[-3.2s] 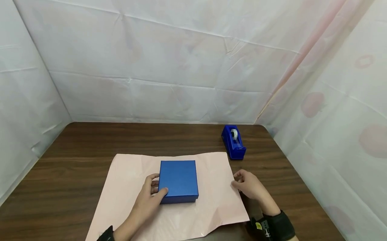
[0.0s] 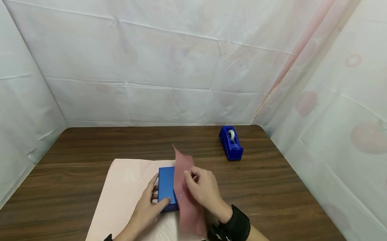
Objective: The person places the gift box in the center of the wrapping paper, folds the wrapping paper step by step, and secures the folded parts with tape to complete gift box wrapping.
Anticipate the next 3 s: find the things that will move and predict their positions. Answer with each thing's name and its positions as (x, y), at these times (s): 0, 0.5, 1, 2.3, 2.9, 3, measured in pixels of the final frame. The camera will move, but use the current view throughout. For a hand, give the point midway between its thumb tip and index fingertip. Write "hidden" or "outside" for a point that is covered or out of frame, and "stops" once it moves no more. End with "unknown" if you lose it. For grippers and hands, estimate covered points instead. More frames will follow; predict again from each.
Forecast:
blue square gift box: (175, 188) (175, 188) (175, 188) (168, 187) stops
right hand: (185, 179) (192, 183) (191, 178) (188, 179) (190, 171) (189, 171)

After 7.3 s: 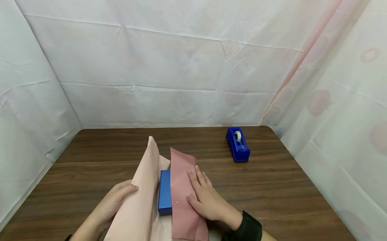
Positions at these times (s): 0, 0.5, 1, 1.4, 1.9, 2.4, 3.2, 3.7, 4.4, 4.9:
pink wrapping paper: (161, 197) (166, 197) (173, 198) (177, 196) (178, 196) (177, 196) (176, 196) (176, 195) stops
left hand: (140, 190) (150, 187) (159, 192) (169, 193) (175, 195) (180, 197) (166, 189) (160, 186) (160, 184) (154, 185)
right hand: (186, 183) (185, 184) (185, 184) (186, 184) (191, 176) (188, 179) (185, 195) (184, 190) (188, 184) (186, 183)

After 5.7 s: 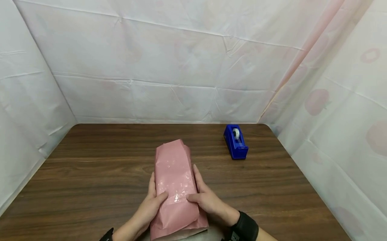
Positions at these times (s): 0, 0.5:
left hand: (159, 182) (172, 182)

